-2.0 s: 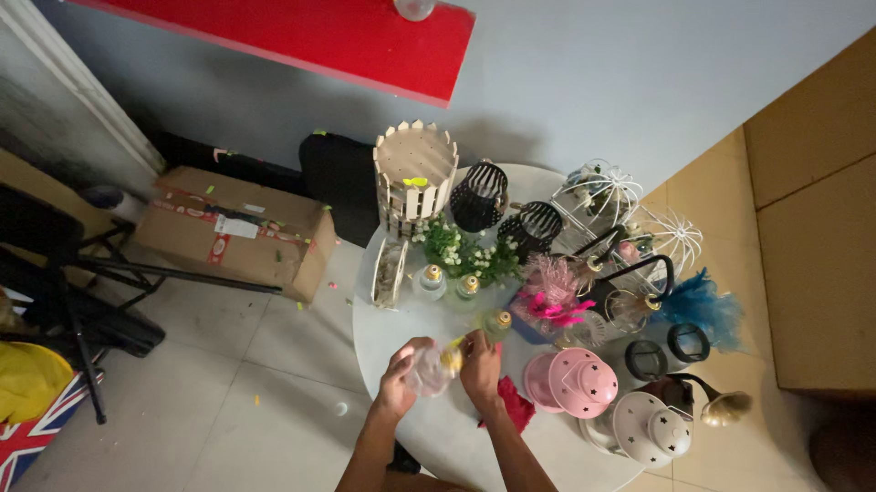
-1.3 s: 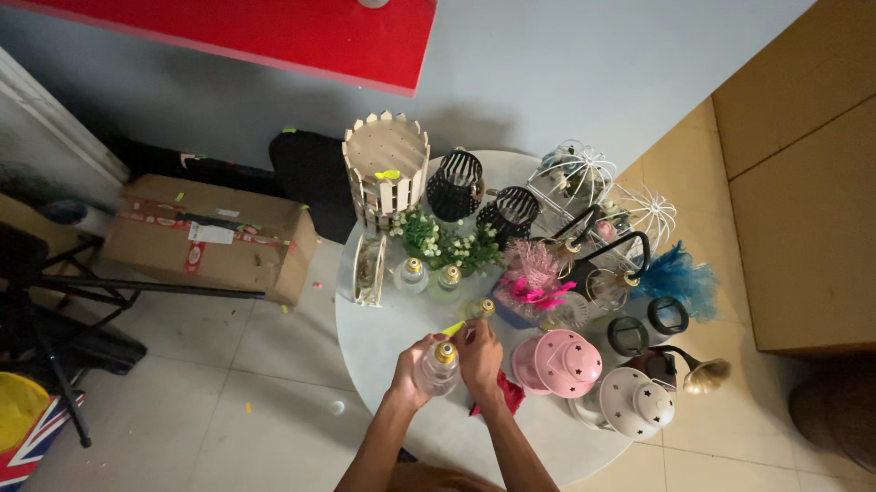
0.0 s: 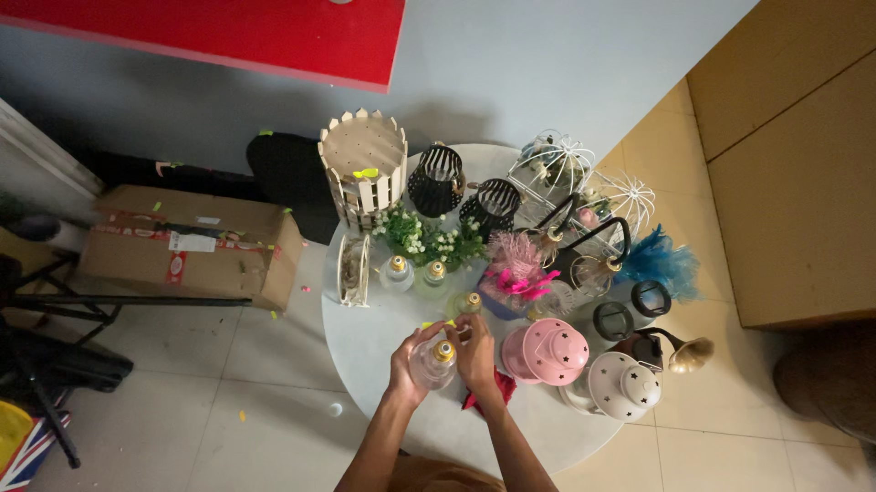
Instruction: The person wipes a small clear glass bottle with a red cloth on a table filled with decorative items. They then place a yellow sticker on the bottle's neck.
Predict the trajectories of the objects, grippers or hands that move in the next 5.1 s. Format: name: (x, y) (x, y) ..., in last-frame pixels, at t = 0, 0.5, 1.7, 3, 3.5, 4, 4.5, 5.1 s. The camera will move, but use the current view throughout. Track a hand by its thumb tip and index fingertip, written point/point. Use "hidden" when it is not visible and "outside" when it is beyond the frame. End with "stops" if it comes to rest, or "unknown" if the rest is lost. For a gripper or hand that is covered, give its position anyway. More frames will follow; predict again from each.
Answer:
yellow sticker: (449, 324) (447, 328) (450, 333) (461, 336) (456, 339) (477, 344) (474, 340) (472, 355)
left hand: (415, 330)/(442, 323) (411, 331)/(439, 326) (411, 330)/(443, 330) (412, 331)/(446, 332) (408, 330)/(439, 332) (406, 332)/(434, 334) (413, 332)/(439, 334) (431, 338)/(449, 336)
right hand: (448, 327)/(458, 322) (454, 331)/(455, 331) (459, 334)/(455, 335) (460, 338)/(468, 332) (460, 340)/(459, 333) (472, 340)/(470, 339) (480, 346)/(483, 341) (462, 351)/(468, 347)

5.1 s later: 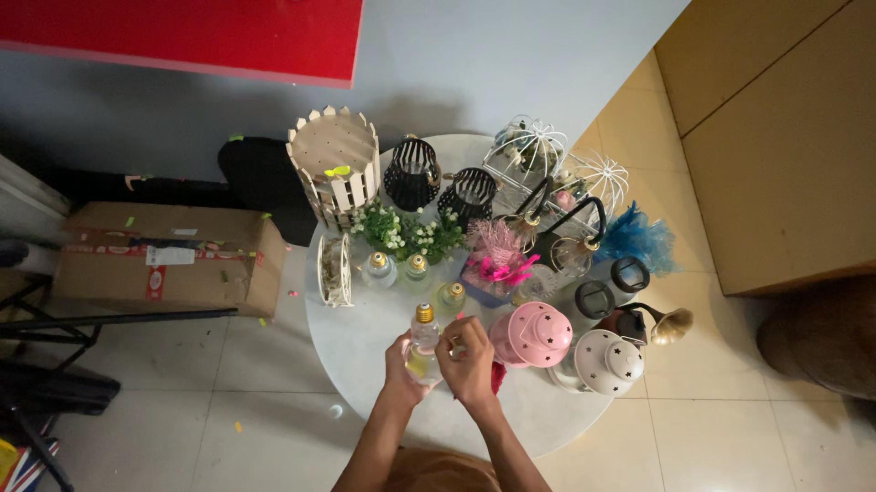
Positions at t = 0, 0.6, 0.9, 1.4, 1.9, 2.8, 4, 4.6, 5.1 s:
clear bulb-shaped glass bottle with gold cap: (423, 348) (430, 347) (429, 345) (430, 345) (426, 346) (428, 346) (443, 342) (434, 348) (437, 353)
left hand: (413, 330)/(432, 327) (414, 331)/(434, 331) (414, 330)/(436, 330) (415, 331)/(437, 328) (411, 329)/(435, 328) (414, 331)/(436, 331) (442, 325)/(439, 304) (430, 325)/(438, 331) (434, 327)/(441, 327)
right hand: (443, 340)/(448, 335) (448, 337)/(450, 332) (447, 337)/(449, 330) (446, 343)/(447, 331) (445, 339)/(443, 331) (442, 338)/(442, 327) (448, 327)/(437, 315) (434, 333)/(428, 315) (444, 327)/(434, 321)

